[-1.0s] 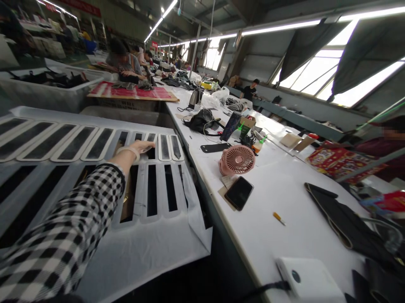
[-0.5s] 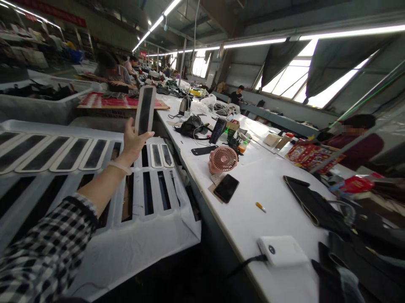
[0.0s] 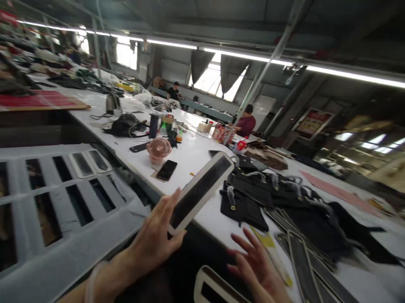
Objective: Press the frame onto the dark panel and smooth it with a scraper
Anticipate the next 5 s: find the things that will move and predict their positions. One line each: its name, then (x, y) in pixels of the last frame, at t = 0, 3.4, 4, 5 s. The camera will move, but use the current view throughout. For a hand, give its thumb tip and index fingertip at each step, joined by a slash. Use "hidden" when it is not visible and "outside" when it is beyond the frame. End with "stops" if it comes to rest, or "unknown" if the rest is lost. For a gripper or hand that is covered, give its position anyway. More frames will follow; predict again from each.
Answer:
white-edged dark rectangular insert: (200, 193) outside outside outside
black bag with beige piping: (220, 291) outside outside outside
left hand: (179, 225)/(178, 190) (195, 270)/(202, 268) stops
right hand: (244, 260)/(250, 233) outside outside outside/(210, 282)

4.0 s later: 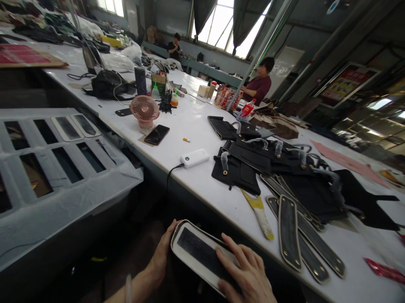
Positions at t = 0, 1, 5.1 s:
left hand: (175, 223)/(185, 222) (174, 221)/(187, 221) outside
right hand: (226, 279)/(214, 251) (194, 256)/(188, 232) (273, 294)/(243, 265)

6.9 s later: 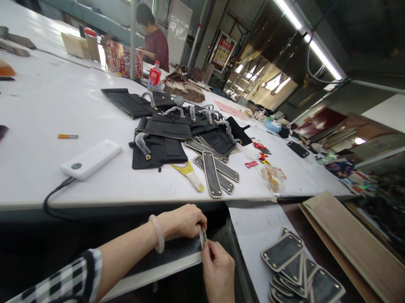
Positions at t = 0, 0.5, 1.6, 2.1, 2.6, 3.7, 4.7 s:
white-edged dark rectangular insert: (149, 262) (152, 262) (154, 263) (158, 256) (156, 268) (147, 267) (145, 265)
black bag with beige piping: (155, 282) (158, 281) (159, 282) (157, 275) (154, 281) (145, 277) (143, 275)
left hand: (197, 228)/(206, 235) (197, 229)/(206, 235) (196, 230)/(204, 234) (140, 207)/(149, 199) (84, 275)/(108, 251) (79, 281)/(103, 251) (83, 279)/(104, 252)
right hand: (204, 240)/(199, 251) (210, 242)/(200, 248) (200, 232)/(191, 238) (195, 233)/(197, 215) (109, 286)/(88, 292) (110, 284)/(83, 282) (106, 290)/(84, 294)

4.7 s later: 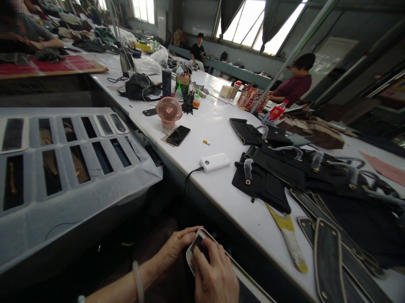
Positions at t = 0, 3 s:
left hand: (195, 235)/(203, 229) outside/(264, 299)

